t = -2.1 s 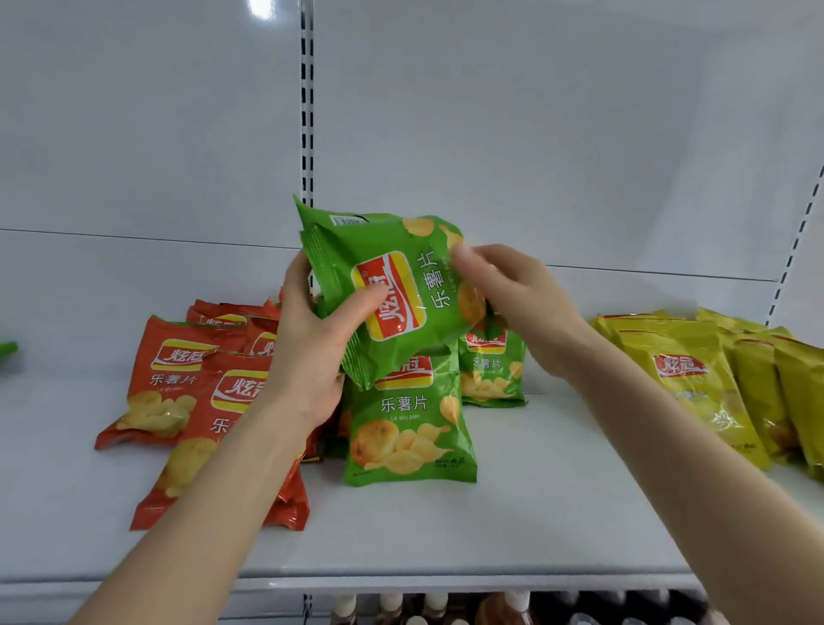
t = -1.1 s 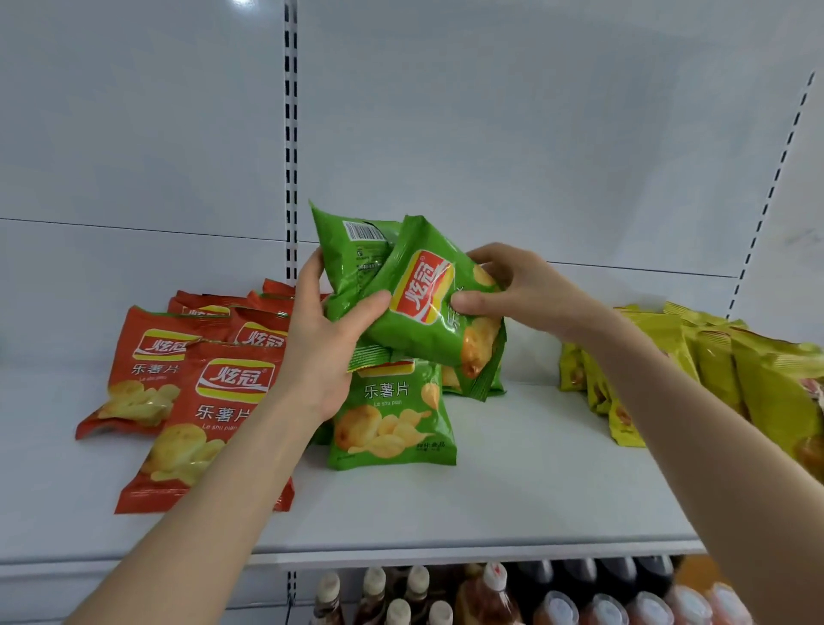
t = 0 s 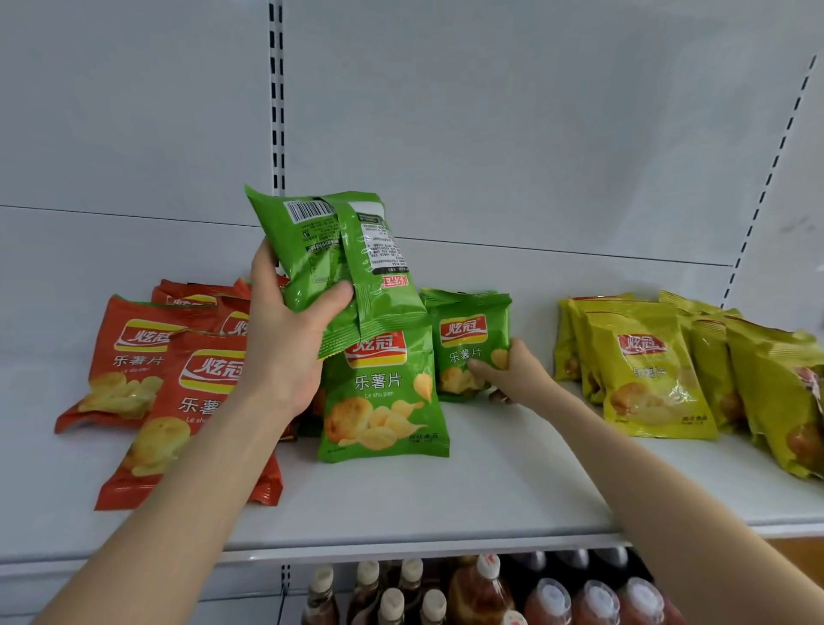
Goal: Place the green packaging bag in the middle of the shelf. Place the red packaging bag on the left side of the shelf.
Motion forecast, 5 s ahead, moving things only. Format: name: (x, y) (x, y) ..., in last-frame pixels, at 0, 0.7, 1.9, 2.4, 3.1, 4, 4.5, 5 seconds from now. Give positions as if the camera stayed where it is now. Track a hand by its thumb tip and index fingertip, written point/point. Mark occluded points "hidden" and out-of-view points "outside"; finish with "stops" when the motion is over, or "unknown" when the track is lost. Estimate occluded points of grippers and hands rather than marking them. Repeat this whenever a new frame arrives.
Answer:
green chip bag: (469, 343) (467, 361) (506, 386) (506, 386) (506, 386) hidden hidden hidden
green chip bag: (342, 264) (357, 262) (490, 268) (484, 306) (523, 324) (475, 361) (482, 371) (482, 371)
left hand: (350, 285)/(305, 228) (350, 267)/(318, 220) (476, 303)/(414, 225) (450, 301)/(455, 248) (425, 348)/(426, 310) (367, 454)/(384, 386) (414, 447)/(406, 435) (5, 531)/(2, 545)
right hand: (465, 361)/(492, 349) (475, 357)/(498, 346) (538, 258)/(551, 226) (511, 254)/(525, 217) (554, 293)/(555, 296) (502, 333)/(519, 334) (447, 274)/(442, 271) (14, 287)/(28, 283)

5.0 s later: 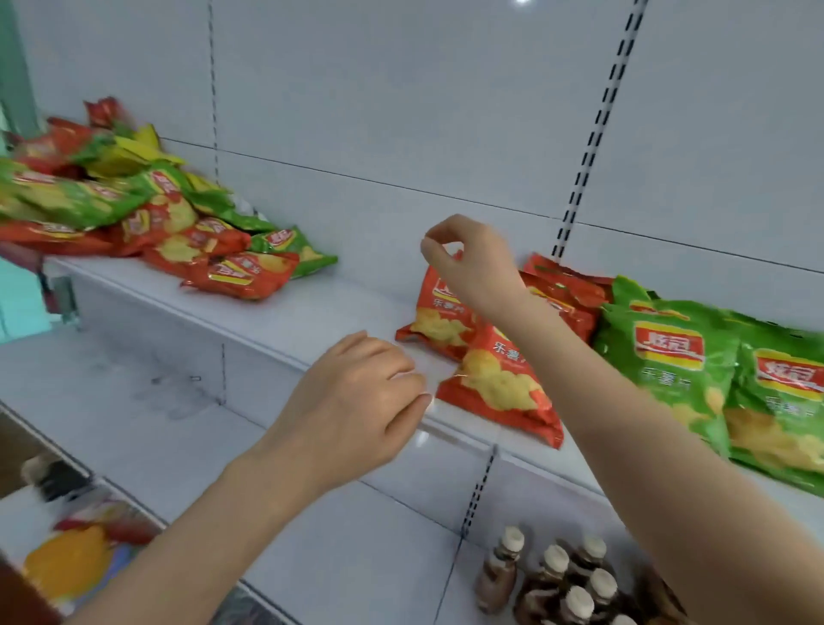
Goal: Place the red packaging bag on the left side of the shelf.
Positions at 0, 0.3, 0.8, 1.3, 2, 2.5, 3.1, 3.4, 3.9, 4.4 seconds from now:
red chip bag: (196, 245) (196, 245) (196, 245) (190, 252) (122, 219) (106, 184) outside outside (31, 119) (82, 136)
red chip bag: (242, 274) (242, 274) (242, 274) (242, 274) (242, 283) (144, 188) (43, 126) (34, 123) (77, 136) (112, 160)
green chip bag: (234, 214) (234, 214) (234, 214) (234, 214) (234, 214) (234, 214) (234, 214) (231, 223) (258, 217) (248, 210)
left hand: (421, 381)/(404, 391) (174, 341)/(173, 354) (60, 289)/(67, 305) (86, 249)/(103, 248) (105, 211)/(111, 177) (104, 172)/(107, 150) (16, 121)/outside (8, 116)/outside (54, 130)/(51, 109) (97, 151)/(93, 116)
right hand: (426, 235)/(424, 234) (228, 211)/(236, 211) (165, 194)/(181, 197) (180, 230)/(217, 221) (219, 263)/(265, 269) (125, 171)/(172, 153) (142, 166)/(169, 164) (153, 194)/(185, 187) (196, 188)/(214, 182) (188, 164)/(193, 167)

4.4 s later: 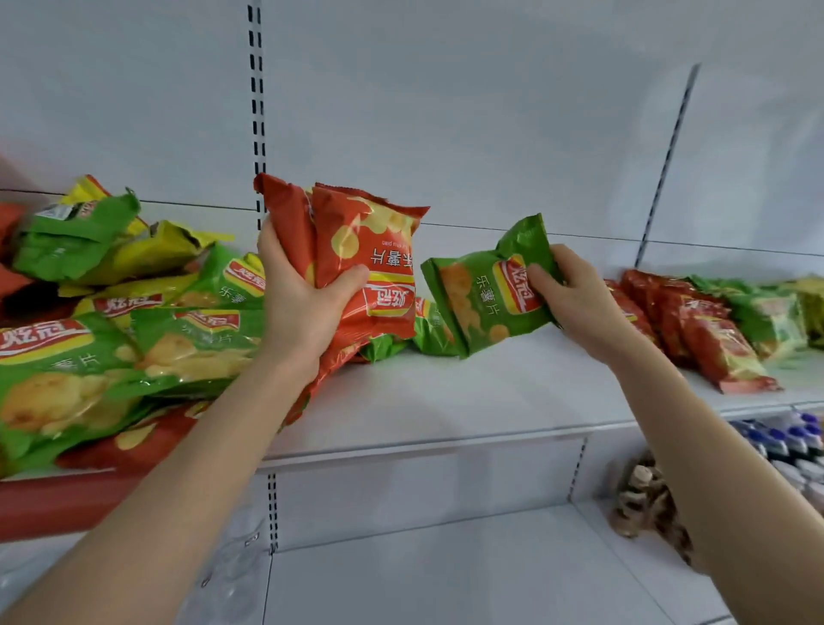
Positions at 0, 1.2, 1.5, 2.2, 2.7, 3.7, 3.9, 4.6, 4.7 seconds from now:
red chip bag: (291, 238) (514, 289) (533, 278) (715, 262) (767, 259) outside outside (813, 290) (770, 286)
red chip bag: (366, 268) (563, 303) (578, 282) (756, 271) (806, 266) outside outside outside (802, 315)
green chip bag: (494, 289) (621, 316) (644, 293) outside outside outside stops
left hand: (367, 261)/(284, 202) (596, 331)/(513, 277) (606, 307)/(524, 266) (780, 283)/(687, 247) (815, 279)/(740, 242) outside/(803, 267) outside/(813, 268) outside/(765, 260) (795, 303)/(744, 258)
right hand: (528, 258)/(521, 259) (638, 267)/(642, 262) (697, 282)/(689, 284) outside outside outside outside (808, 307)/(794, 290) (783, 292)/(766, 268)

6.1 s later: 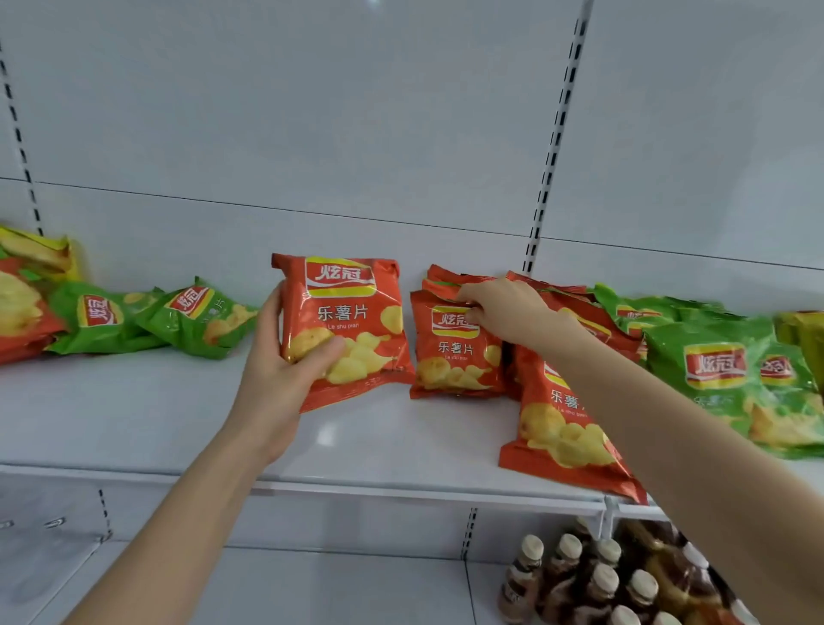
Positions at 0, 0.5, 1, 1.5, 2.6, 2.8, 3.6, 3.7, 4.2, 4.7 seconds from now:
red chip bag: (342, 327) (393, 344) (435, 337) (451, 338) (461, 359) (466, 360) (465, 374) (456, 387) stops
red chip bag: (457, 345) (458, 315) stops
red chip bag: (569, 419) (569, 419) (569, 419) (569, 419) (562, 370) (567, 370) (580, 380) (581, 385) (588, 381) (578, 385)
left hand: (344, 338)/(300, 277) (394, 354)/(351, 294) (439, 358)/(397, 284) (454, 366)/(422, 281) (465, 393)/(471, 346) (478, 400)/(480, 349) (518, 434)/(506, 365) (522, 450)/(540, 389) (545, 412)/(594, 378) (526, 444)/(555, 399)
right hand: (466, 302)/(451, 289) (470, 299)/(471, 272) (487, 254)/(476, 274) (473, 275)/(478, 276) (576, 437)/(564, 377) (575, 435)/(566, 378) (580, 392)/(571, 375) (594, 353)/(587, 346) (551, 281)/(539, 282) (581, 263)/(568, 264)

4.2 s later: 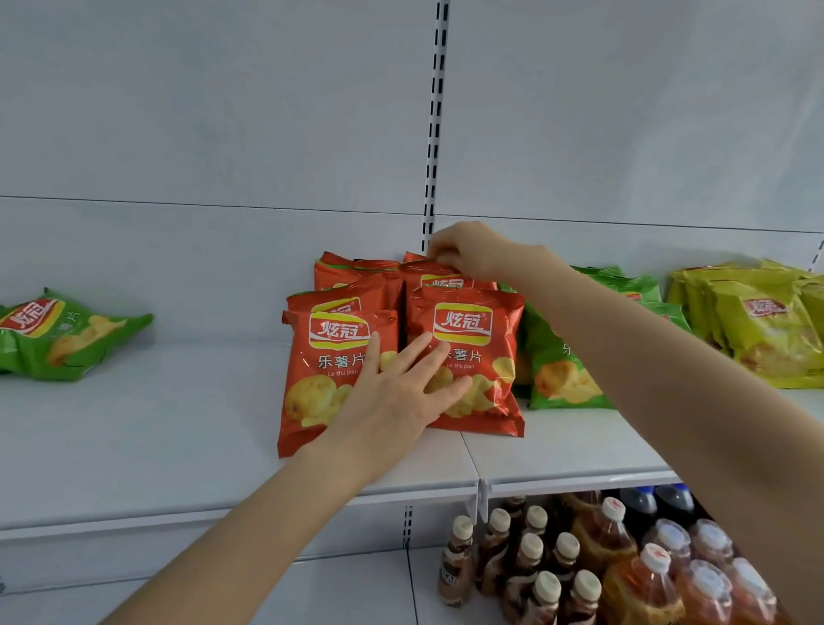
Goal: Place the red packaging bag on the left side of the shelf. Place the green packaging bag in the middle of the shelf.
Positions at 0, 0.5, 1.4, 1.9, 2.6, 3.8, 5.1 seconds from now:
green chip bag: (62, 335) (62, 335) (62, 335) (62, 335) (38, 342) outside hidden
left hand: (432, 396)/(475, 356) (418, 432)/(443, 382) (443, 414)/(442, 388) (131, 457)/(121, 467) outside outside outside
right hand: (440, 259)/(431, 261) (459, 237)/(450, 240) (446, 252)/(439, 257) (158, 268)/(159, 277) (52, 344)/(82, 316) outside/(37, 275) outside

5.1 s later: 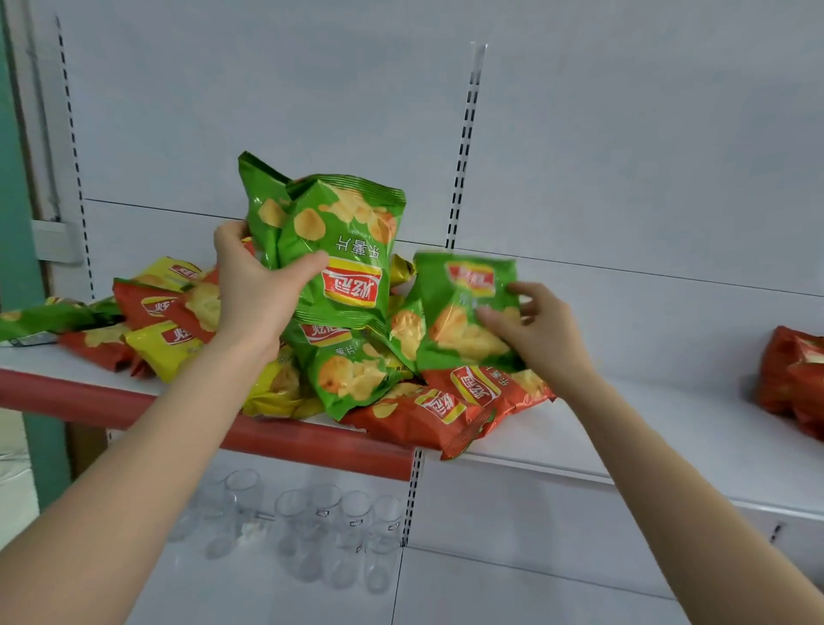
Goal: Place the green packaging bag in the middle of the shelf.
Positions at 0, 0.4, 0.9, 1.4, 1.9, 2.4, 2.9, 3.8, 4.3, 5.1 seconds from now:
green chip bag: (266, 213) (327, 218) (287, 189) (267, 189) (288, 202) (584, 284) outside outside outside outside
green chip bag: (342, 251) (367, 225) (317, 185) (299, 189) (326, 203) (614, 287) outside outside outside outside
green chip bag: (463, 309) (435, 236) (384, 199) (368, 204) (393, 219) (685, 313) outside outside outside outside
green chip bag: (409, 329) (409, 329) (409, 329) (435, 312) (509, 268) (796, 379) outside outside outside outside
left hand: (326, 249)/(265, 219) (420, 227)/(335, 217) (362, 218)/(294, 192) (342, 222)/(270, 196) (371, 239)/(299, 205) (657, 326)/(570, 287) outside outside outside outside
right hand: (475, 308)/(505, 282) (440, 241)/(480, 204) (443, 286)/(470, 268) (450, 292)/(467, 279) (540, 248)/(551, 244) outside outside outside outside outside

